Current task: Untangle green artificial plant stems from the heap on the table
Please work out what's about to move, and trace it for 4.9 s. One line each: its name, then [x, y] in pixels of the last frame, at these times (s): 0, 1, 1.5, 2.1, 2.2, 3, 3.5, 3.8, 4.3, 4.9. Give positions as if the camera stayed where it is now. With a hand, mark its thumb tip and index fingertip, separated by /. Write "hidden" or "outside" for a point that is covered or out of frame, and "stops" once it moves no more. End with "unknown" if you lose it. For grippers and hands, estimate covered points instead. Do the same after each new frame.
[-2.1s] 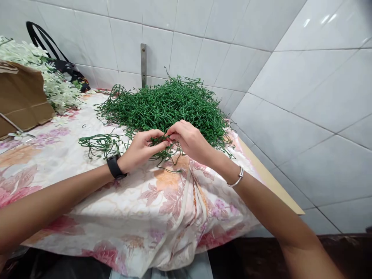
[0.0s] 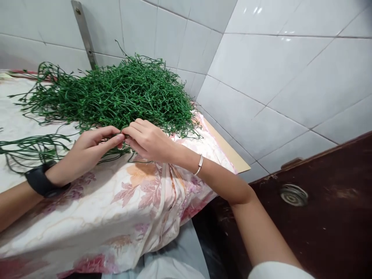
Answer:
green artificial stem sprig: [108, 153] [121, 150] [105, 163] [101, 159] [101, 156] [104, 157] [103, 156] [110, 157] [118, 159] [117, 161]
left hand: [125, 139]/[125, 144] [127, 140]/[129, 144] [126, 146]/[128, 150] [121, 131]/[129, 135] [119, 127]/[127, 130] [123, 137]/[124, 125] [123, 136]/[122, 128] [128, 141]/[127, 134] [130, 143]/[129, 141] [128, 143]/[128, 145]
right hand: [126, 139]/[127, 137] [134, 136]/[134, 142] [134, 141]/[135, 144] [141, 113]/[135, 118] [145, 108]/[138, 108] [126, 139]/[129, 139] [128, 136]/[133, 133] [129, 142]/[129, 136] [131, 142]/[129, 143] [132, 139]/[131, 140]

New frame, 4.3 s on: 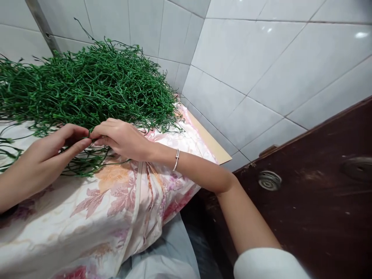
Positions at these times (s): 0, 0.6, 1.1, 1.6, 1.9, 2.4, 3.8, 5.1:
green artificial stem sprig: [78, 161] [76, 163] [59, 163] [50, 165] [49, 162] [44, 168] [8, 176] [48, 219]
left hand: [91, 141]/[93, 138] [89, 141]/[92, 144] [81, 133]/[84, 142] [77, 132]/[85, 140] [77, 132]/[86, 141] [73, 135]/[85, 138] [57, 149]/[62, 137] [93, 193]/[106, 195]
right hand: [94, 140]/[94, 141] [95, 136]/[95, 138] [87, 133]/[93, 137] [78, 127]/[91, 134] [78, 123]/[91, 133] [82, 121]/[90, 131] [77, 129]/[82, 136] [73, 122]/[69, 133]

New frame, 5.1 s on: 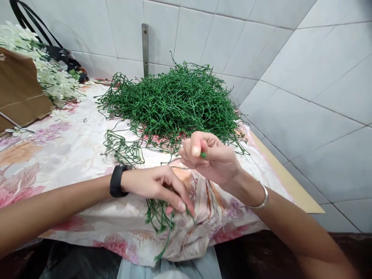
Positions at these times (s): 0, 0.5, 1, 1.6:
green artificial stem sprig: [152, 205] [149, 162] [148, 159] [149, 162]
small green plastic bud: [203, 155] [196, 120] hidden hidden
left hand: [180, 197]/[191, 204] [171, 144]/[182, 139] [171, 138]/[173, 121] [172, 145]/[169, 138]
right hand: [199, 142]/[198, 150] [199, 114]/[196, 120] [185, 128]/[181, 136] [179, 143]/[180, 144]

